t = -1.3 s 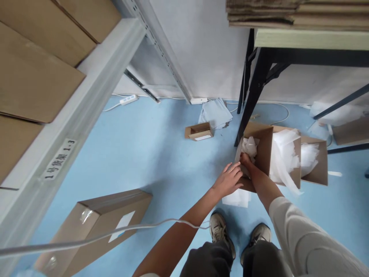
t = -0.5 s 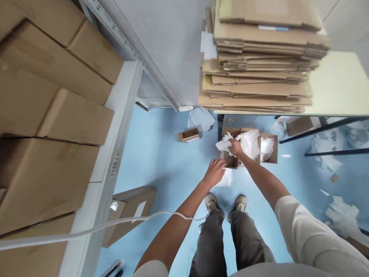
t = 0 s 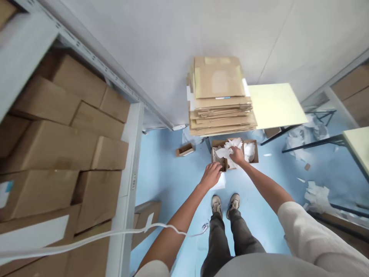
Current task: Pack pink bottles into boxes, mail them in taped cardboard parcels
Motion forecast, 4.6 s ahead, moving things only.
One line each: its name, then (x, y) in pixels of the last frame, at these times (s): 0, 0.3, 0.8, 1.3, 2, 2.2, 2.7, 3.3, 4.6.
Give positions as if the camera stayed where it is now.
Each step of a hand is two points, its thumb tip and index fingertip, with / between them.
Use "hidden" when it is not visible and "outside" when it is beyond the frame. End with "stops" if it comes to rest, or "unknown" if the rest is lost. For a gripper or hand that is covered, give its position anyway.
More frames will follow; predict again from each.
crumpled white packing paper: (228, 150) (247, 151) (359, 157) outside outside outside outside stops
left hand: (220, 172)/(224, 168) (242, 165)/(247, 160) (343, 165)/(350, 161) outside outside outside outside outside outside
right hand: (233, 154)/(229, 150) (258, 159)/(253, 152) outside/(362, 159) outside outside outside outside outside outside

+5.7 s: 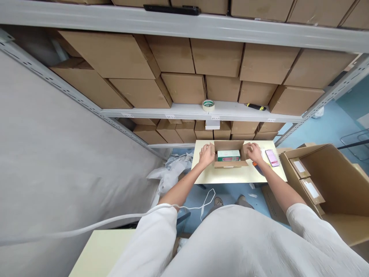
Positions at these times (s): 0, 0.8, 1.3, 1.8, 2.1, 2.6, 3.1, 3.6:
orange and blue tape dispenser: (258, 167) (258, 167) (262, 165) (266, 164) (262, 164) (263, 162) (245, 145) (230, 147)
left hand: (213, 153)/(213, 145) (214, 167)/(219, 152) (216, 156)/(220, 149) (225, 160)/(226, 153) (226, 161)/(226, 153) (226, 161)/(227, 154) (224, 161)/(227, 153) (222, 161)/(226, 155)
right hand: (248, 151)/(247, 146) (240, 146)/(245, 139) (241, 151)/(241, 149) (255, 159)/(254, 155) (262, 168)/(263, 168) (264, 168)/(263, 163) (250, 147)/(247, 144) (237, 150)/(239, 147)

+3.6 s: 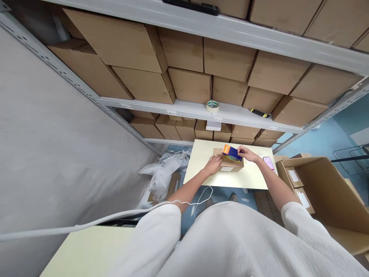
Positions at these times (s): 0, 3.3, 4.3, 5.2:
orange and blue tape dispenser: (232, 153) (232, 153) (256, 156) (250, 158)
left hand: (220, 165)/(225, 158) (212, 156)/(211, 152) (220, 164)/(221, 149) (220, 164)/(222, 149)
right hand: (238, 155)/(240, 152) (237, 157)/(237, 151) (263, 160)/(261, 156) (255, 162)/(251, 157)

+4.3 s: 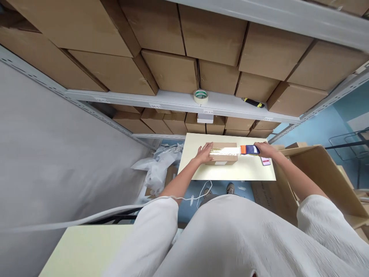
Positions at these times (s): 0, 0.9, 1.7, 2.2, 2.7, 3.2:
orange and blue tape dispenser: (250, 150) (244, 152) (245, 156) (251, 141) (229, 104) (228, 102)
right hand: (258, 153)/(255, 149) (250, 155)/(246, 150) (248, 160)/(246, 157) (254, 138)/(253, 141) (234, 109)/(233, 105) (231, 119)/(230, 110)

